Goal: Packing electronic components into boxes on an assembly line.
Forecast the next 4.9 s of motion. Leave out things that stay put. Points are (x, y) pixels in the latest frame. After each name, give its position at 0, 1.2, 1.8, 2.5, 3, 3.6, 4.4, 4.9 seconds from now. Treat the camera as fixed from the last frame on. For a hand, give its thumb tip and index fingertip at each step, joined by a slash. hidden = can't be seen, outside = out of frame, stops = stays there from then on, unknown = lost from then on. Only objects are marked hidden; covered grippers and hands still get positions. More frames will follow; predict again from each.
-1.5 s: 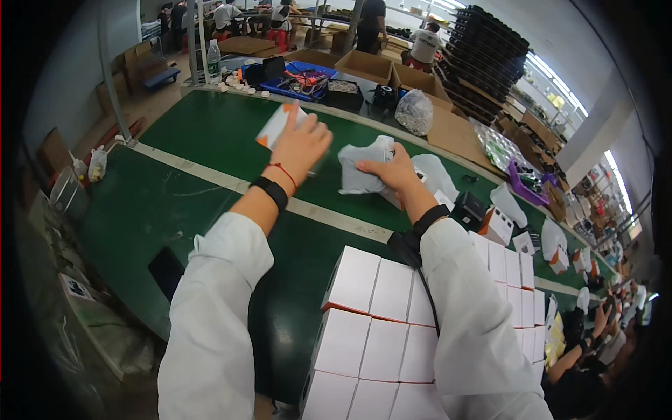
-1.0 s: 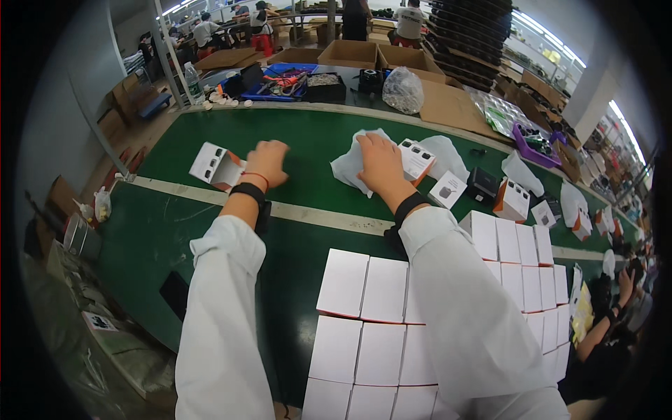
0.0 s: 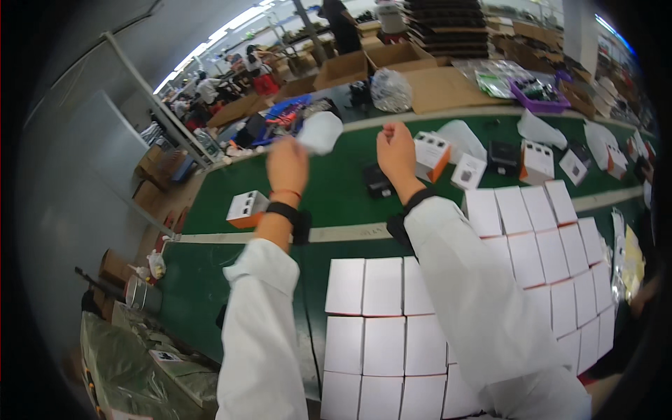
white and orange product box: (483, 212) (484, 214) (418, 176) (370, 205) (358, 227) (357, 228) (409, 87) (442, 95)
white foam bag: (319, 132) (354, 132) stops
left hand: (306, 151)/(297, 147) (366, 227)/(367, 203) (407, 212)/(395, 139) (350, 224)/(356, 154) (342, 239)/(361, 185) (329, 230)/(354, 169) (454, 117)/(457, 105) (435, 115)/(473, 92)
right hand: (380, 135)/(386, 128) (487, 235)/(476, 182) (403, 142)/(420, 148) (379, 214)/(373, 182) (367, 237)/(354, 202) (357, 246)/(346, 196) (460, 123)/(425, 114) (464, 138)/(444, 122)

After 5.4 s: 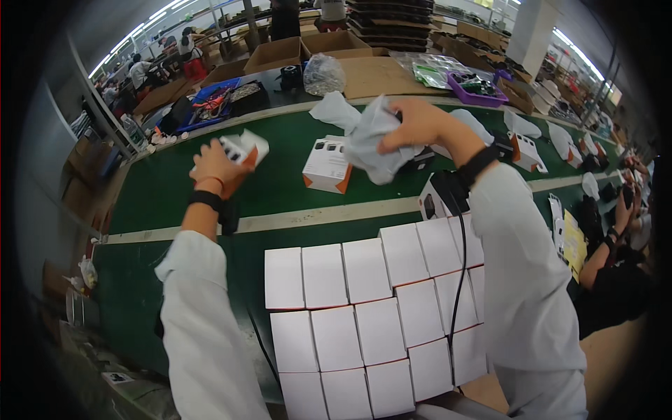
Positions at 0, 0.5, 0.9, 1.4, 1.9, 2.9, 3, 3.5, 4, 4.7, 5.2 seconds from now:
white and orange product box: (239, 150) (253, 186) (271, 173) (295, 162) (375, 161) stops
white and orange product box: (436, 196) (436, 196) (436, 196) (436, 196) (440, 194) (346, 192) (338, 198) (321, 264) (319, 258) (371, 145) (271, 127)
white foam bag: (376, 140) (383, 157) (391, 139) (371, 93) (367, 121) stops
left hand: (247, 174)/(218, 145) (262, 191)/(230, 166) (281, 201)/(254, 167) (283, 192)/(271, 156) (318, 275)/(328, 228) (338, 262)/(313, 160) (345, 248)/(322, 157) (305, 301)/(323, 216) (295, 308)/(294, 211) (391, 192)/(429, 94) (266, 164)/(248, 98)
right hand: (385, 152)/(382, 124) (390, 150)/(380, 111) (390, 157)/(391, 148) (412, 111)/(420, 100) (421, 190)/(426, 162) (332, 208)/(354, 162) (328, 187)/(355, 164) (351, 277)/(327, 252) (380, 325)/(356, 268) (413, 135)/(354, 142) (419, 133)/(407, 115)

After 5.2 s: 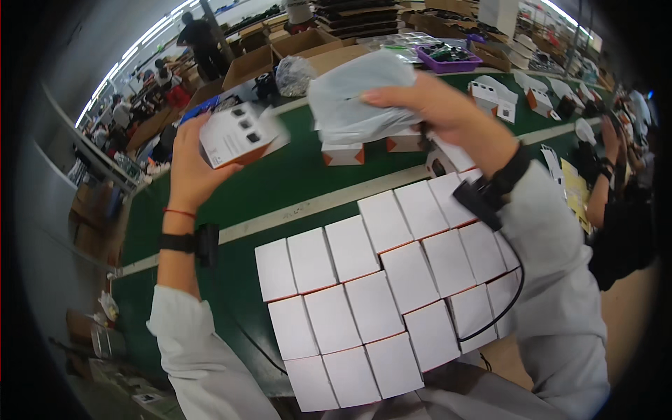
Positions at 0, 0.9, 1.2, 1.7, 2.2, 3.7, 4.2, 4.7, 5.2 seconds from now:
white and orange product box: (239, 133) (247, 185) (257, 182) (267, 177) stops
white and orange product box: (449, 154) (449, 154) (449, 154) (450, 157) (451, 159) (296, 235) (251, 165) (275, 103) (276, 105)
white foam bag: (359, 98) (312, 153) (318, 150) (312, 124) (405, 104) stops
left hand: (240, 168)/(211, 112) (255, 205)/(215, 198) (257, 206)/(222, 194) (256, 206)/(225, 192) (246, 205)/(233, 200) (303, 274)/(310, 183) (258, 182)/(225, 99) (297, 111)/(265, 39) (281, 126)/(227, 67)
right hand: (364, 103)/(356, 91) (322, 175)/(308, 158) (319, 161)/(319, 154) (302, 103)/(311, 101) (438, 145)/(460, 128) (349, 228)/(327, 220) (325, 162)/(310, 138) (340, 84)/(290, 121) (340, 85)/(311, 99)

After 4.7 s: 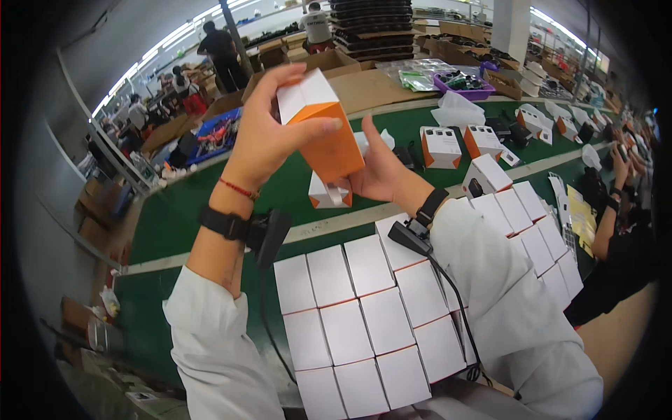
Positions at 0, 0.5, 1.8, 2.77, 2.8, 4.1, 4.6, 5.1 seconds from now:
white and orange product box: (320, 126) (326, 126) (230, 180) (234, 178) (234, 177) (250, 179) (250, 149) (277, 185)
white foam bag: hidden hidden (306, 180) (280, 140) (278, 133) (302, 144) stops
small white instruction booklet: hidden hidden hidden hidden hidden (279, 167) (322, 144) (332, 164)
left hand: (338, 135)/(311, 63) (321, 147)/(272, 84) (209, 183)/(235, 148) (217, 205)/(216, 148) (218, 205)/(216, 148) (252, 213)/(225, 158) (257, 184)/(228, 139) (271, 230)/(256, 206)
right hand: (371, 112)/(320, 142) (372, 113)/(342, 123) (313, 166)/(312, 149) (310, 110)/(306, 107) (311, 113)/(306, 107) (275, 176)/(270, 175) (322, 146)/(329, 144) (431, 148)/(443, 126)

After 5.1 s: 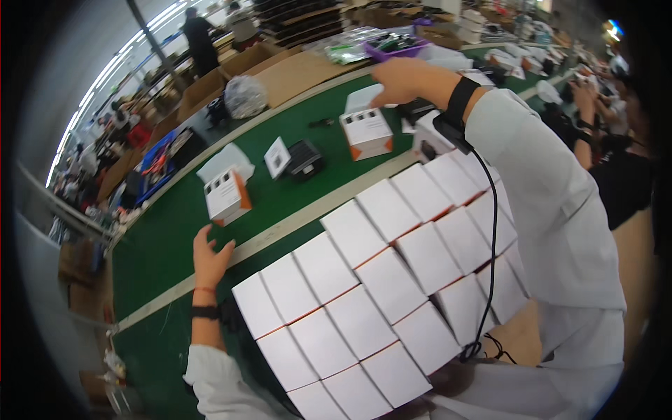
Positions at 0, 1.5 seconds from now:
white and orange product box: (436, 134) (280, 308)
left hand: (233, 244)/(212, 223) (277, 347)/(270, 251)
right hand: (376, 115)/(385, 88) (298, 294)/(281, 292)

